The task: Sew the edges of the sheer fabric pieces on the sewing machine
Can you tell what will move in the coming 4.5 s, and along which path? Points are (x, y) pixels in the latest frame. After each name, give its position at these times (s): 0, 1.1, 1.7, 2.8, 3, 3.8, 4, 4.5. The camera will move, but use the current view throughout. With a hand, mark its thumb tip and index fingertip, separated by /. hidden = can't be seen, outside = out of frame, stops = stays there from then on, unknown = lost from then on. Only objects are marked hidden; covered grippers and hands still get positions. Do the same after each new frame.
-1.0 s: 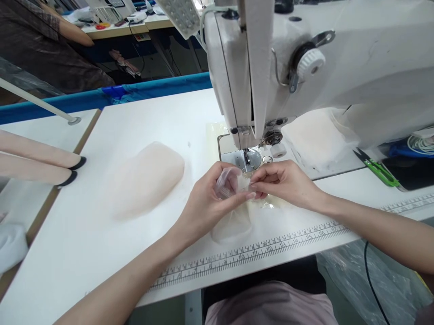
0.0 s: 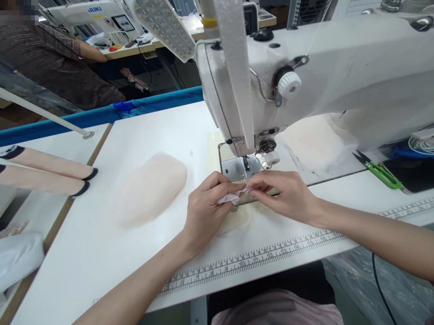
sheer pale pink fabric piece: (234, 201) (234, 202) (240, 218) (249, 191) (251, 189) (251, 191) stops
left hand: (238, 192)/(247, 188) (239, 190)/(243, 193) (245, 204)/(256, 199) (245, 199)/(255, 186) (249, 201)/(254, 186) (251, 192)/(253, 176) (254, 195)/(255, 176) (256, 198)/(253, 177)
right hand: (253, 192)/(247, 193) (252, 193)/(245, 192) (260, 215)/(255, 225) (255, 175)/(255, 181) (258, 172)/(255, 176) (264, 177)/(257, 175) stops

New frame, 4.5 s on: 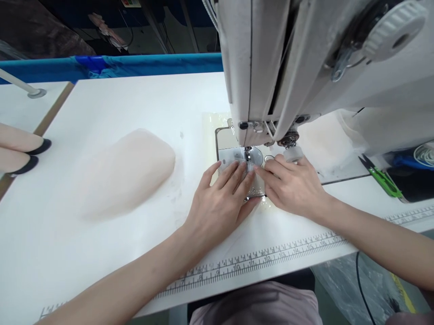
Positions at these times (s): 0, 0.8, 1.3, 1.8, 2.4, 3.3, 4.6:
sheer pale pink fabric piece: (255, 188) (255, 187) (253, 184) (251, 196) (246, 174) (248, 173) (249, 171)
left hand: (258, 196)/(256, 172) (258, 196)/(254, 171) (258, 194)/(254, 169) (254, 219)/(247, 201) (252, 175)/(248, 181) (248, 194)/(257, 182) (243, 185)/(256, 174)
right hand: (269, 176)/(258, 171) (268, 176)/(258, 169) (268, 174)/(258, 165) (266, 179)/(258, 184) (258, 164)/(255, 166) (265, 178)/(262, 185) (259, 177)/(255, 170)

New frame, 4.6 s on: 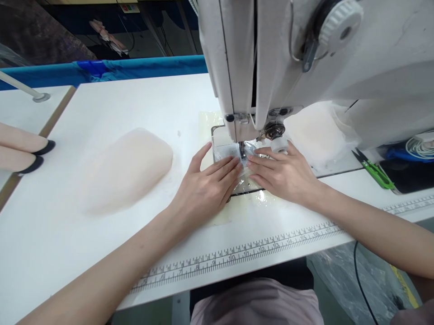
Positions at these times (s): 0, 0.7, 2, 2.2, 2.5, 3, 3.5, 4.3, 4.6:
left hand: (237, 180)/(250, 169) (237, 174)/(248, 164) (231, 174)/(246, 166) (235, 179)/(248, 167) (237, 179)/(249, 168) (237, 179)/(253, 167) (234, 180)/(249, 166) (234, 179)/(252, 165) (233, 175)/(247, 162)
right hand: (252, 172)/(249, 166) (251, 170)/(248, 162) (249, 171)/(252, 162) (251, 166)/(251, 155) (251, 164)/(252, 155) (255, 165)/(250, 154) (258, 169)/(251, 173) (260, 166)/(253, 174) (256, 166)/(253, 170)

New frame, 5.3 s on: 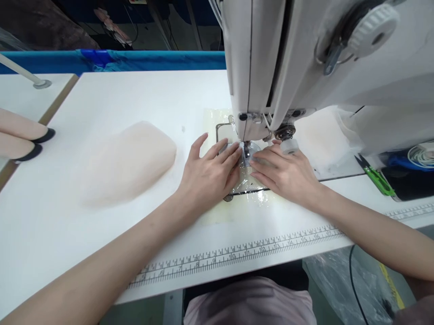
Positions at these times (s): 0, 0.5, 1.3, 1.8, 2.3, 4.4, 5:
sheer pale pink fabric piece: (246, 158) (246, 157) (231, 197) (216, 235) (130, 251) hidden hidden
sheer pale pink fabric piece: hidden hidden hidden hidden hidden (321, 138) (321, 148)
left hand: (239, 166)/(245, 151) (237, 165)/(241, 146) (225, 189)/(209, 191) outside (113, 242)/(122, 236) (201, 216)/(217, 209) (314, 179)/(314, 164)
right hand: (253, 170)/(253, 165) (258, 167)/(252, 159) (256, 205)/(253, 194) (211, 196)/(207, 208) (150, 224)/(129, 223) (344, 162)/(325, 154) (336, 154)/(321, 156)

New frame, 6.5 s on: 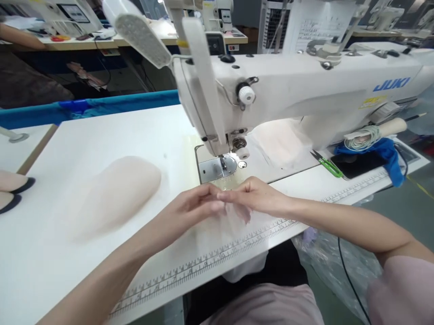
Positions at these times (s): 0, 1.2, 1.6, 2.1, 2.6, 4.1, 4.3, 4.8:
sheer pale pink fabric piece: (234, 215) (222, 200) (224, 200) (222, 204) (226, 210) (234, 197) (236, 197) (230, 199)
left hand: (223, 201)/(227, 208) (218, 192)/(216, 194) (218, 193)/(218, 195) (223, 199)/(216, 202) (223, 198)/(225, 200) (234, 206)/(235, 195) (233, 205)/(235, 194) (229, 202)/(227, 199)
right hand: (213, 198)/(244, 219) (230, 190)/(227, 193) (232, 191)/(225, 191) (229, 193)/(225, 195) (233, 207)/(235, 207) (230, 176)/(213, 164) (233, 176)/(221, 170) (227, 181)/(206, 169)

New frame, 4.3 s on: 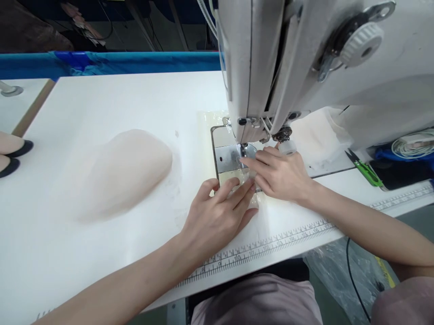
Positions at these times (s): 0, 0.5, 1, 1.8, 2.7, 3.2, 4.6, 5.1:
sheer pale pink fabric piece: (258, 194) (250, 195) (249, 203) (253, 193) (253, 182) (255, 181) (255, 186) (252, 167)
left hand: (254, 203)/(257, 191) (249, 199)/(246, 194) (247, 196)/(243, 199) (249, 198)/(248, 184) (246, 187)/(248, 168) (247, 185)/(249, 166) (240, 198)/(239, 204) (251, 173)/(233, 186)
right hand: (256, 169)/(241, 159) (248, 173)/(224, 155) (241, 185)/(221, 175) (252, 174)/(222, 164) (265, 165)/(253, 163) (267, 163)/(254, 160) (267, 195)/(265, 188) (264, 163)/(256, 164)

